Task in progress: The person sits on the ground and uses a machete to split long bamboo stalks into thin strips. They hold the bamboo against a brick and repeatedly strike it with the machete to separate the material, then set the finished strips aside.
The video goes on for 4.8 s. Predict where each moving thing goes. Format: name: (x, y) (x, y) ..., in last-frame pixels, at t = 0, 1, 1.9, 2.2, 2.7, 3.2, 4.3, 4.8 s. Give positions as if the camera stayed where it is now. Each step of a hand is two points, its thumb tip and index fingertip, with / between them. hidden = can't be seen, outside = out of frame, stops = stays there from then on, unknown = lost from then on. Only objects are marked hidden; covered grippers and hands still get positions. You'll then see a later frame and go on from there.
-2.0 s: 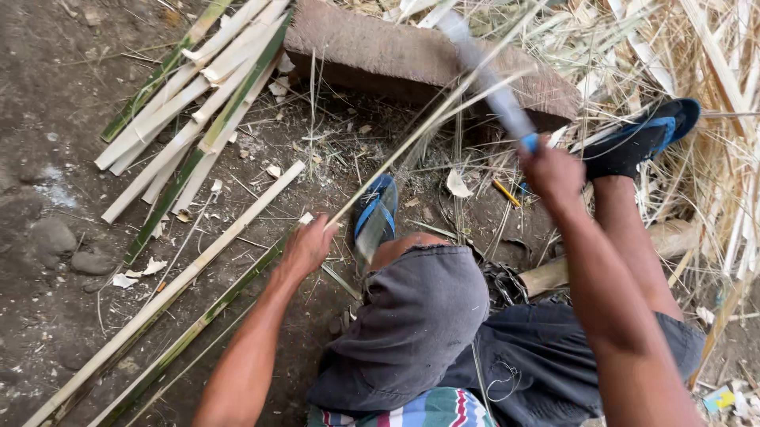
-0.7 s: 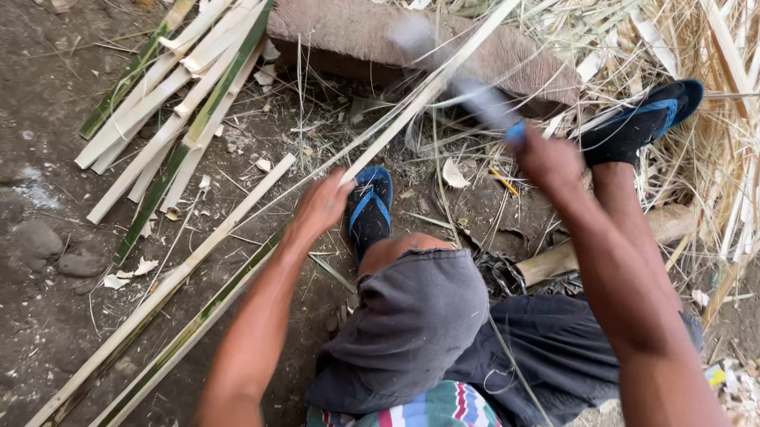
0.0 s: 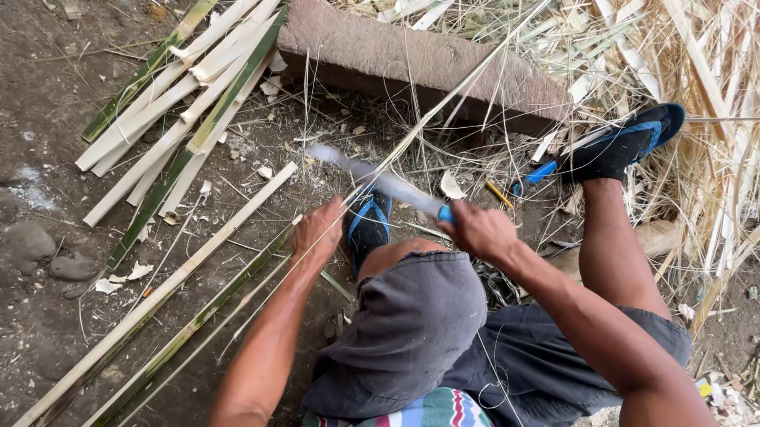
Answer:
machete with blue handle: (389, 185) (387, 188) (399, 173) (504, 91) (406, 159) (369, 199) (382, 202) (394, 198)
long thin bamboo strip: (347, 202) (355, 190) (357, 188) (362, 177) (361, 169) (329, 194) (354, 199) (334, 205)
left hand: (338, 212)/(335, 209) (350, 195)/(342, 190) (353, 198)/(348, 201) (375, 179)/(361, 169) (361, 177)/(360, 170) (341, 206)/(336, 216) (353, 212)/(352, 217) (322, 219)/(326, 204)
right hand: (449, 215)/(470, 214) (462, 214)/(477, 213) (473, 193)/(484, 193) (525, 149)/(546, 159) (483, 190)/(493, 184) (434, 224)/(446, 212) (449, 224)/(466, 227) (470, 209)/(476, 213)

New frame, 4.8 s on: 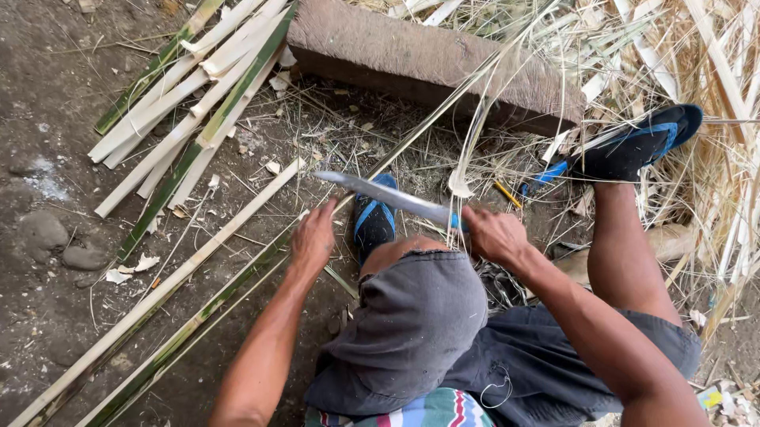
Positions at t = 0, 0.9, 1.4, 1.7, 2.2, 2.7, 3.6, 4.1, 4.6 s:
machete with blue handle: (398, 199) (461, 172) (488, 97) (537, 85) (430, 141) (404, 173) (440, 135) (392, 179) (498, 98)
long thin bamboo strip: (338, 206) (368, 166) (364, 176) (340, 204) (355, 192) (352, 202) (354, 190) (365, 186) (331, 215)
left hand: (327, 220)/(330, 205) (370, 162)/(359, 114) (360, 183)/(359, 169) (336, 208)/(332, 209) (347, 206)/(346, 197) (354, 204)/(348, 200) (347, 198)/(344, 196) (370, 186)/(367, 193) (336, 214)/(333, 211)
right hand: (474, 210)/(480, 214) (507, 219)/(527, 215) (510, 160)/(528, 164) (554, 142)/(570, 147) (503, 201)/(506, 190) (468, 216)/(480, 207) (487, 187)/(502, 188) (455, 218)/(471, 217) (509, 167)/(525, 170)

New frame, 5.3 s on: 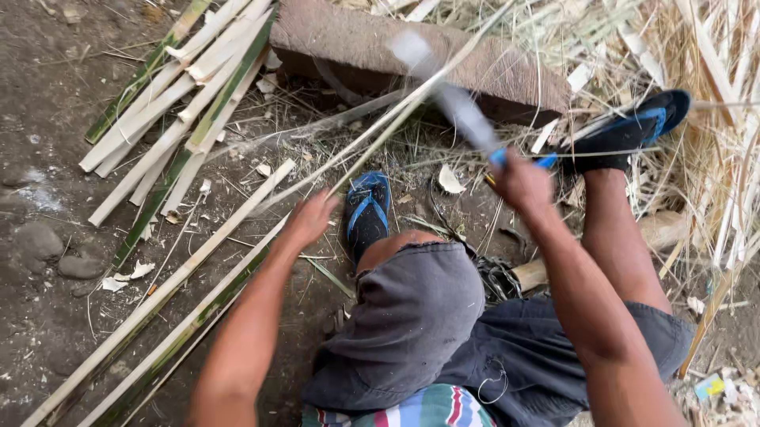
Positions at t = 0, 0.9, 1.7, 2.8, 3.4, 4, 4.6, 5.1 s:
machete with blue handle: (458, 107) (494, 92) (446, 116) (501, 91) (534, 84) (431, 195) (404, 186) (400, 181)
long thin bamboo strip: (332, 191) (336, 201) (353, 185) (335, 213) (334, 207) (334, 222) (348, 210) (358, 214)
left hand: (334, 197)/(330, 197) (338, 207)/(334, 202) (367, 179)/(357, 180) (333, 222)/(331, 212) (342, 209)/(338, 212) (325, 175)/(314, 157) (356, 207)/(355, 205) (375, 194)/(376, 205)
right hand: (484, 166)/(499, 167) (506, 159)/(534, 150) (465, 180)/(483, 190) (522, 156)/(536, 157) (542, 138)/(558, 148) (485, 227)/(503, 219) (472, 195)/(494, 194) (460, 206)/(475, 208)

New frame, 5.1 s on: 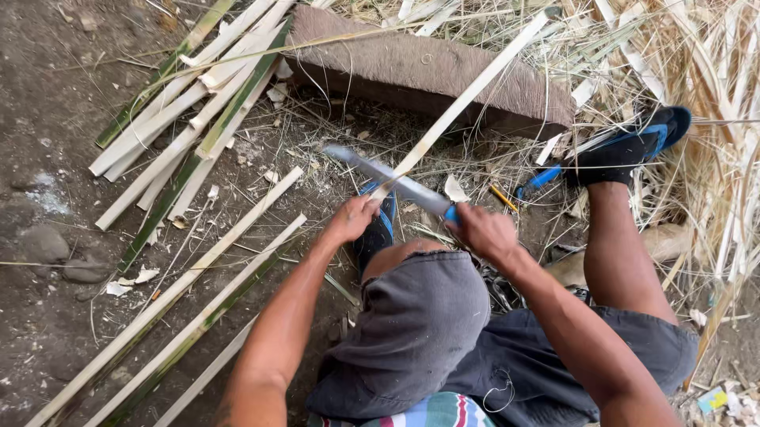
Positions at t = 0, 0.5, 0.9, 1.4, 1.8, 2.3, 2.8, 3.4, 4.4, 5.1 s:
machete with blue handle: (398, 185) (545, 102) (498, 100) (431, 141) (488, 85) (391, 122) (408, 114) (426, 99) (461, 107) (524, 148)
long thin bamboo strip: (356, 217) (324, 239) (331, 233) (334, 225) (301, 257) (201, 337) (155, 353) stops
long bamboo shaving: (309, 44) (309, 44) (309, 44) (309, 44) (309, 44) (309, 44) (309, 44) (309, 44) (431, 89) (528, 49)
left hand: (373, 198)/(373, 210) (336, 232)/(333, 236) (349, 216)/(349, 206) (349, 217)/(351, 198) (361, 197)/(366, 174) (312, 243)/(311, 238) (214, 227)/(194, 196) (305, 114)/(280, 56) (381, 141)/(382, 145) (372, 169)/(363, 152)
right hand: (457, 211)/(471, 213) (542, 156)/(555, 165) (524, 157)/(532, 166) (487, 196)/(495, 194) (499, 158)/(512, 165) (416, 180)/(430, 190) (429, 169)/(432, 186) (432, 155)/(425, 174) (469, 165)/(471, 175) (499, 204)/(484, 206)

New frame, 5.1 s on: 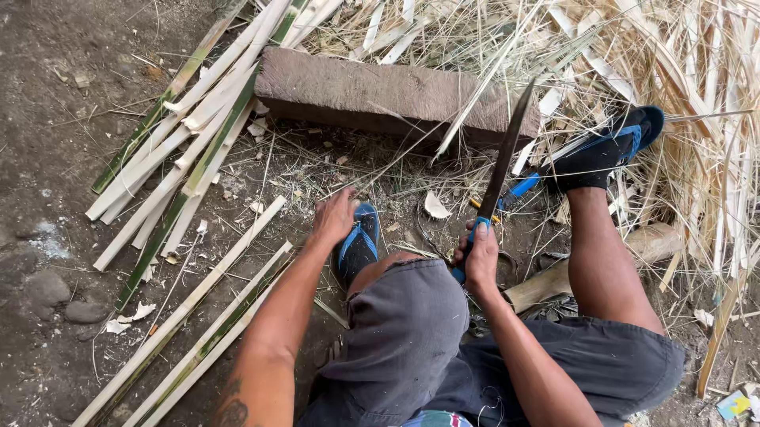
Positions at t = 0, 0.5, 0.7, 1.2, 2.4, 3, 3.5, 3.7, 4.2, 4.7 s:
machete with blue handle: (502, 166) (470, 146) (500, 145) (510, 98) (286, 145) (323, 161) (330, 190) (329, 190) (356, 150) (493, 157)
green-skinned bamboo slat: (211, 148) (211, 148) (211, 148) (211, 148) (211, 148) (227, 169) (245, 152) (207, 132) (317, 143) (432, 134)
left hand: (358, 198)/(349, 182) (401, 158)/(403, 158) (391, 135)/(391, 133) (485, 113)/(501, 94) (249, 204)/(222, 187) (214, 215)/(203, 204) (209, 219)/(202, 208) (185, 201)/(162, 203) (279, 217)/(273, 240) (393, 188)/(374, 197)
right hand: (483, 223)/(469, 226) (485, 204)/(489, 218) (502, 216)/(499, 224) (515, 141)/(511, 153) (318, 191)/(327, 176) (346, 203)/(363, 212) (336, 211)/(358, 209) (341, 213)/(361, 214) (377, 208)/(394, 205) (478, 219)/(486, 225)

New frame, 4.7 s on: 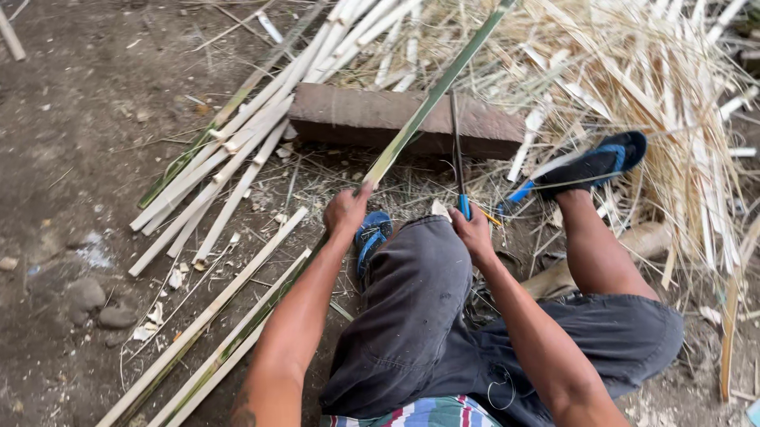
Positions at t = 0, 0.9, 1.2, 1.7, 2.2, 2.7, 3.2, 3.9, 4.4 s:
machete with blue handle: (457, 154) (434, 137) (391, 163) (421, 138) (372, 197) (396, 139) (418, 127) (374, 168) (364, 178)
green-skinned bamboo slat: (404, 138) (395, 163) (395, 167) (391, 178) (382, 184) (365, 196) (360, 187) (368, 185) (362, 197)
left hand: (373, 184)/(358, 198) (373, 192)/(376, 200) (363, 208)/(371, 221) (360, 216)/(367, 230) (349, 224)/(354, 238) (355, 228)/(342, 223) (340, 239)/(328, 237) (351, 219)/(335, 212) (354, 223)/(339, 203)
right hand: (451, 209)/(458, 215) (461, 193)/(475, 194) (437, 204)/(454, 205) (443, 177)/(463, 184) (446, 196)/(458, 202) (435, 176)/(452, 176) (448, 168)/(469, 166) (414, 200)/(433, 202) (417, 201)/(436, 203)

